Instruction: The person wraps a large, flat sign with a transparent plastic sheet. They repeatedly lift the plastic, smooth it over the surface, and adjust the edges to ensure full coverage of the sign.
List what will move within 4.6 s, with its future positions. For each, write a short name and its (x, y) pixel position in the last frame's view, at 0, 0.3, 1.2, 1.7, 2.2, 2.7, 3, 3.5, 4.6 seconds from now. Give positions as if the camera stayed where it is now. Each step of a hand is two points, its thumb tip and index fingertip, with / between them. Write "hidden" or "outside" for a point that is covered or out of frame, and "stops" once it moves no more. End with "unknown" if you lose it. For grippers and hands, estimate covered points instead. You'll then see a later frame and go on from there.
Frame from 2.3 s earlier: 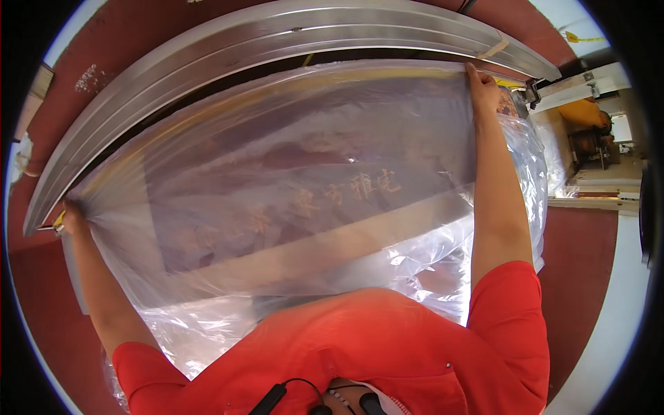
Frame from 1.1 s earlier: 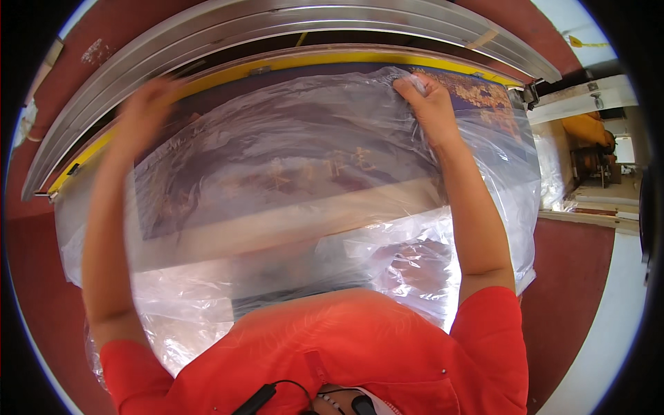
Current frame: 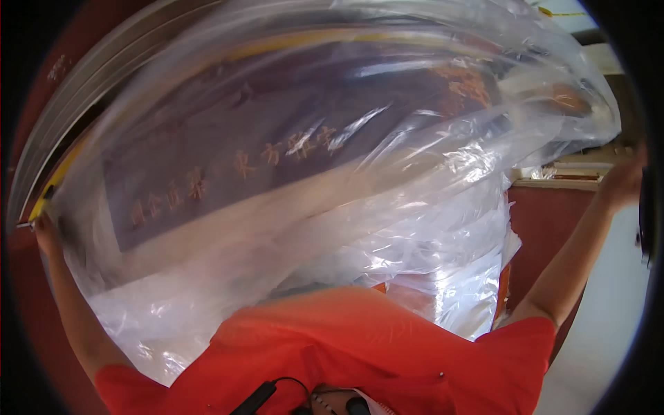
large transparent plastic sheet: (322, 166) (275, 205) (187, 269) (194, 280) (271, 238) (301, 204) (281, 209) (278, 202) (247, 163)
left hand: (44, 213)/(43, 213) (50, 234)/(48, 235) (50, 224)/(50, 228) (52, 220)/(49, 220) (48, 220)/(46, 222) (46, 229)/(44, 230) (49, 235)/(48, 238) (49, 239)/(51, 246) (40, 191)/(42, 198)
right hand: (609, 133)/(610, 115) (487, 128)/(497, 115) (161, 316)/(152, 279) (231, 346)/(225, 329) (505, 249)/(509, 224) (512, 153)/(512, 126) (450, 115)/(460, 93) (384, 84)/(401, 51) (432, 33)/(435, 43)

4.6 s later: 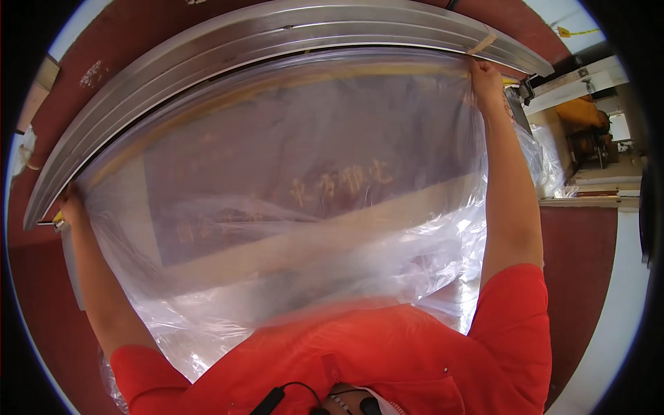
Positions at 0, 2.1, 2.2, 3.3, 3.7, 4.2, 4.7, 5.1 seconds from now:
large transparent plastic sheet: (296, 187) (338, 269) (336, 274) (247, 271) (237, 279) (283, 258) (336, 238) (341, 224)
left hand: (71, 189)/(72, 195) (84, 293)/(86, 295) (82, 304)/(84, 306) (88, 212)/(85, 216) (85, 213)/(82, 216) (85, 218)/(81, 220) (80, 224)/(79, 228) (80, 233)/(80, 236)
right hand: (467, 64)/(469, 74) (408, 230)/(401, 213) (425, 239)/(414, 221) (485, 122)/(487, 100) (177, 346)/(180, 325) (537, 208)/(522, 182) (508, 186)/(518, 185) (459, 126)/(473, 107)

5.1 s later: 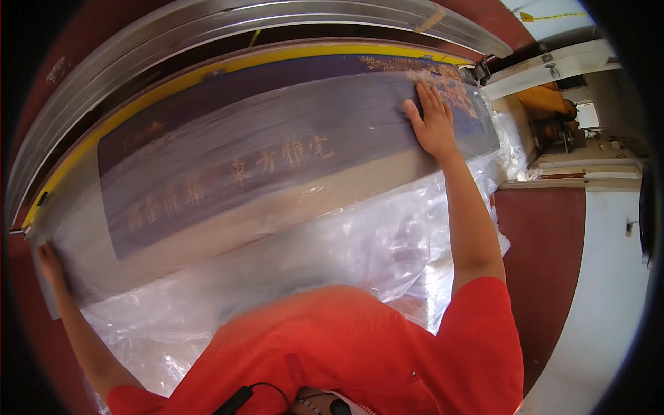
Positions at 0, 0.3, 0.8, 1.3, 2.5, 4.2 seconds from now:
large transparent plastic sheet: (290, 207) (293, 210) (267, 186) (248, 177) (285, 229) (324, 168)
left hand: (45, 240)/(45, 243) (41, 249)/(41, 246) (31, 214)/(31, 217) (34, 209)/(34, 217) (78, 177)/(76, 171) (34, 214)/(30, 215)
right hand: (410, 104)/(425, 86) (432, 82)/(438, 80) (443, 71)/(444, 79) (434, 50)/(437, 59) (283, 209)/(281, 151) (551, 117)/(589, 97)

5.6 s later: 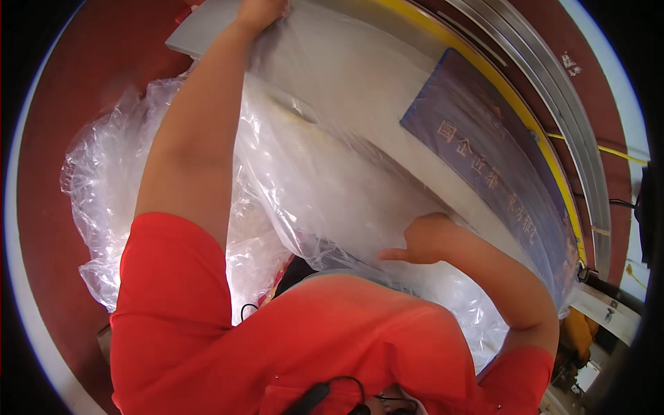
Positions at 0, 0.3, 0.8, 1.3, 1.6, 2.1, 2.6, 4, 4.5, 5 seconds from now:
large transparent plastic sheet: (358, 182) (358, 170) (460, 215) (471, 221) (459, 225) (465, 228) (458, 206) (432, 188) (483, 247) (444, 211)
left hand: outside/(284, 2) outside outside (242, 5)/(233, 6) (235, 4)/(226, 5) (151, 7)/(171, 7) outside outside (513, 185)/(504, 180) (265, 28)/(248, 33)
right hand: (386, 258)/(397, 221) (262, 153)/(262, 155) (579, 351)/(581, 342) (538, 328)/(546, 324) (552, 270)/(563, 269) (549, 226)/(552, 224) (562, 230)/(558, 233) (548, 181)/(542, 180) (550, 213)/(553, 218) (525, 230)/(547, 219)

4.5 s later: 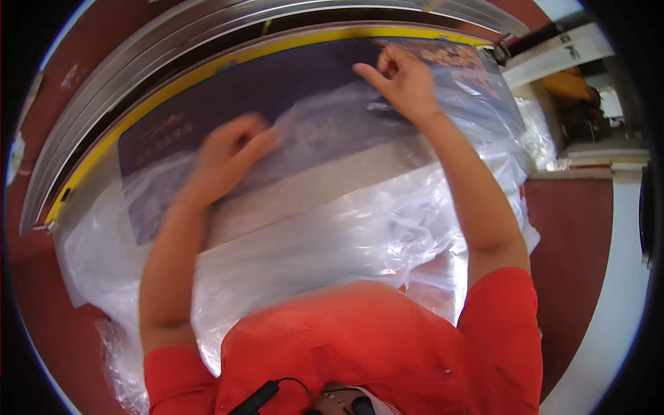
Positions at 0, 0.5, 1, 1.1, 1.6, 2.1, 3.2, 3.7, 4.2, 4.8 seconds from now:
large transparent plastic sheet: (301, 218) (243, 230) (236, 246) (230, 246) (235, 178) (243, 178) (241, 282) (251, 302) (318, 257) (320, 165)
left hand: (255, 137)/(246, 145) (84, 250)/(83, 261) (70, 306)/(72, 303) (64, 298)/(66, 292) (66, 171)/(70, 178) (79, 179)/(71, 185) (177, 354)/(176, 356) (74, 278)/(75, 267) (72, 208)/(78, 216) (70, 223)/(71, 230)
right hand: (361, 75)/(379, 70) (338, 138)/(356, 89) (374, 65)/(387, 61) (364, 64)/(378, 61) (378, 15)/(384, 26) (402, 24)/(396, 31) (198, 235)/(210, 234) (328, 268)/(350, 263) (620, 161)/(623, 159) (499, 112)/(510, 102)

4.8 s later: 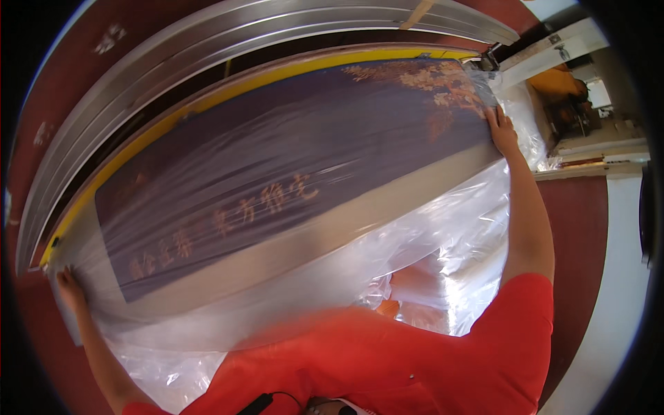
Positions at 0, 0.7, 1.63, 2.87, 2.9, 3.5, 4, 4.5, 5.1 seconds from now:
large transparent plastic sheet: (290, 213) (326, 209) (350, 257) (272, 227) (270, 223) (205, 272) (202, 263) (197, 263) (242, 255)
left hand: (64, 268)/(66, 274) (70, 280)/(65, 270) (217, 252)/(216, 208) (59, 204)/(66, 185) (55, 224)/(60, 204) (79, 267)/(64, 259) (96, 273)/(73, 269) (65, 256)/(65, 262) (66, 296)/(62, 294)
right hand: (483, 123)/(495, 111) (427, 201)/(436, 194) (451, 248)/(453, 247) (397, 206)/(397, 169) (379, 177)/(381, 134) (342, 137)/(339, 98) unknown

